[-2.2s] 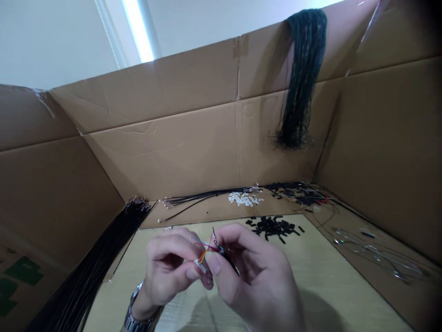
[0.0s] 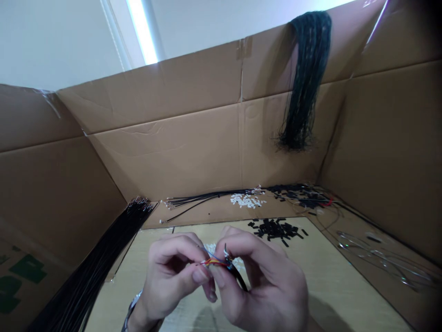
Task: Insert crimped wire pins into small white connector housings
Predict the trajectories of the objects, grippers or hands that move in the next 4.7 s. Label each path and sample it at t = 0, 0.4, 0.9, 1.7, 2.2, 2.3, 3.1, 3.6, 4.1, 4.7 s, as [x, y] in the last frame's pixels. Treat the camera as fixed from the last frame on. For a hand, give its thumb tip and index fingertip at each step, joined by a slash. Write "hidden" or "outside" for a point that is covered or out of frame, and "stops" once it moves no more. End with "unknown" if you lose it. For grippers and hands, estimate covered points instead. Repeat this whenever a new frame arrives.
black cable with colored wires: [237, 275] [238, 276] [246, 308] [253, 306] [255, 316] [255, 317] [256, 321] [243, 293] [244, 299] [240, 288]
small white connector housing: [202, 266] [204, 267] [206, 268] [211, 259] [208, 259] [208, 258] [210, 258] [205, 245] [203, 248] [205, 242]
left hand: [209, 274]/[215, 277] [211, 272]/[211, 277] [211, 273]/[206, 286] [216, 263]/[215, 271] [212, 264]/[211, 273] [212, 263]/[211, 271] [216, 261]/[213, 275] [210, 249]/[205, 259] [209, 252]/[203, 260] [212, 242]/[205, 254]
right hand: [213, 258]/[217, 272] [212, 260]/[221, 280] [205, 265]/[209, 269] [214, 259]/[217, 266] [218, 257]/[217, 270] [217, 258]/[216, 270] [216, 260]/[225, 272] [210, 248]/[215, 253] [209, 255]/[212, 260] [208, 243]/[212, 248]

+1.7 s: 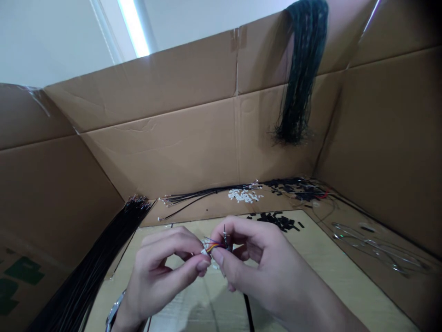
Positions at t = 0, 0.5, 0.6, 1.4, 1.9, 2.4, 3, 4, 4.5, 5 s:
black cable with colored wires: [247, 300] [249, 310] [249, 311] [250, 314] [238, 287] [239, 293] [235, 283] [228, 274] [224, 278] [231, 282]
small white connector housing: [205, 255] [203, 254] [202, 254] [205, 254] [200, 241] [198, 244] [200, 238] [191, 240] [188, 245] [185, 250]
left hand: [210, 258]/[210, 267] [207, 259]/[206, 268] [207, 259]/[205, 266] [211, 256]/[208, 270] [204, 244]/[200, 255] [203, 248]/[198, 256] [207, 238]/[200, 250] [194, 228]/[192, 221] [200, 224]/[197, 224] [199, 229]/[197, 237]
right hand: [208, 255]/[211, 262] [213, 253]/[211, 266] [212, 253]/[211, 266] [211, 255]/[220, 267] [205, 244]/[210, 248] [203, 251]/[207, 255] [203, 238]/[207, 243] [202, 224]/[205, 233] [197, 228]/[201, 236] [193, 232]/[194, 243]

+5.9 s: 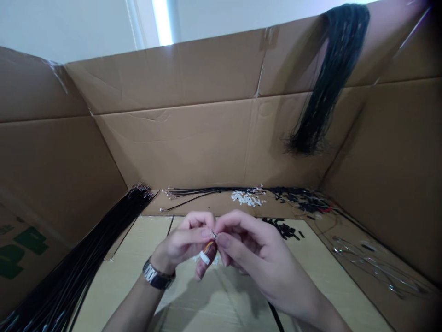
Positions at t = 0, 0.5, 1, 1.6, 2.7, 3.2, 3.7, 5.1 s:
black cable with colored wires: [272, 308] [251, 249] [259, 248] [253, 250] [260, 312] [256, 316] [230, 240] [250, 283]
small white connector housing: [205, 257] [212, 244] [218, 240] hidden [220, 245] [219, 245] [224, 246] hidden
left hand: [209, 233]/[210, 240] [185, 206]/[186, 215] [211, 226]/[216, 228] [219, 233]/[216, 241] [217, 233]/[222, 249] [217, 235]/[220, 253] [223, 238]/[225, 253] [218, 222]/[217, 240]
right hand: [213, 233]/[213, 243] [219, 225]/[219, 238] [226, 220]/[224, 235] [223, 223]/[225, 235] [235, 238]/[235, 248] [236, 239]/[230, 244] [240, 242]/[234, 248] [229, 236]/[216, 234]

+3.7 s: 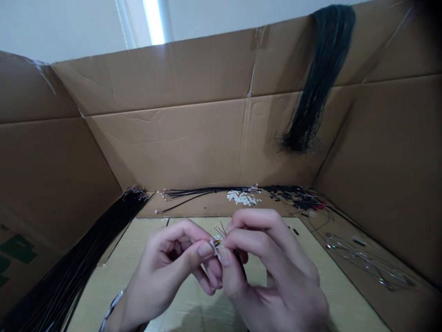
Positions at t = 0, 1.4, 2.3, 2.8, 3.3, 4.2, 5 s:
black cable with colored wires: [220, 243] [240, 287] [231, 276] [244, 296] [243, 259] [255, 284] [257, 278]
small white connector housing: [213, 249] hidden [210, 242] [217, 249] [219, 255] [218, 250] [223, 250]
left hand: [213, 241]/[215, 257] [208, 225]/[208, 242] [211, 235]/[212, 249] [217, 243]/[218, 257] [218, 249]/[218, 263] [215, 243]/[216, 255] [220, 242]/[219, 258]
right hand: [230, 244]/[223, 252] [220, 238]/[207, 237] [227, 242]/[224, 256] [235, 244]/[231, 258] [235, 253]/[229, 265] [223, 248]/[224, 255] [226, 246]/[228, 254]

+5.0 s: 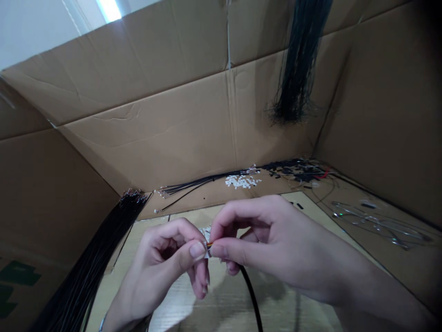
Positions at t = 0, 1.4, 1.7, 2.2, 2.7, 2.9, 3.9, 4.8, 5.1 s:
black cable with colored wires: [247, 279] [230, 284] [235, 295] [229, 295] [229, 301] [230, 304] [215, 272] [221, 282] [221, 296]
small white connector housing: [207, 251] [196, 241] [195, 250] [192, 251] [191, 258] [191, 258] [180, 240] [173, 258] [176, 282]
left hand: [203, 242]/[204, 260] [191, 230]/[193, 251] [188, 236]/[194, 258] [186, 242]/[189, 260] [185, 250]/[187, 266] [185, 251]/[186, 267] [176, 232]/[180, 249] [155, 243]/[178, 240] [163, 267]/[181, 260]
right hand: [209, 246]/[212, 255] [214, 237]/[202, 252] [217, 240]/[199, 256] [213, 245]/[197, 259] [205, 251]/[193, 266] [201, 253]/[194, 269] [188, 237]/[184, 240] [189, 248]/[185, 259] [185, 268]/[183, 277]

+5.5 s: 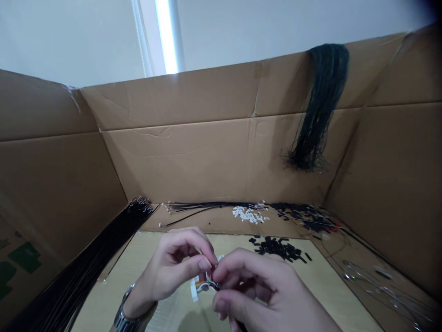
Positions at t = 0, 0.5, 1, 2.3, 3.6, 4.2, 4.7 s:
black cable with colored wires: [238, 318] [244, 306] [245, 295] [243, 269] [240, 275] [244, 266] [250, 261]
small white connector housing: [194, 290] [201, 275] [206, 266] [217, 225] [212, 229] [202, 227] [208, 226]
left hand: [212, 260]/[215, 262] [213, 257]/[214, 258] [212, 262]/[210, 259] [199, 238]/[203, 238] [196, 239]/[202, 222] [201, 224]/[200, 239] [199, 242]/[216, 224]
right hand: [209, 297]/[208, 287] [214, 274]/[217, 274] [216, 260]/[222, 254] [219, 242]/[223, 273] [212, 249]/[218, 278] [214, 249]/[208, 266] [217, 249]/[210, 267]

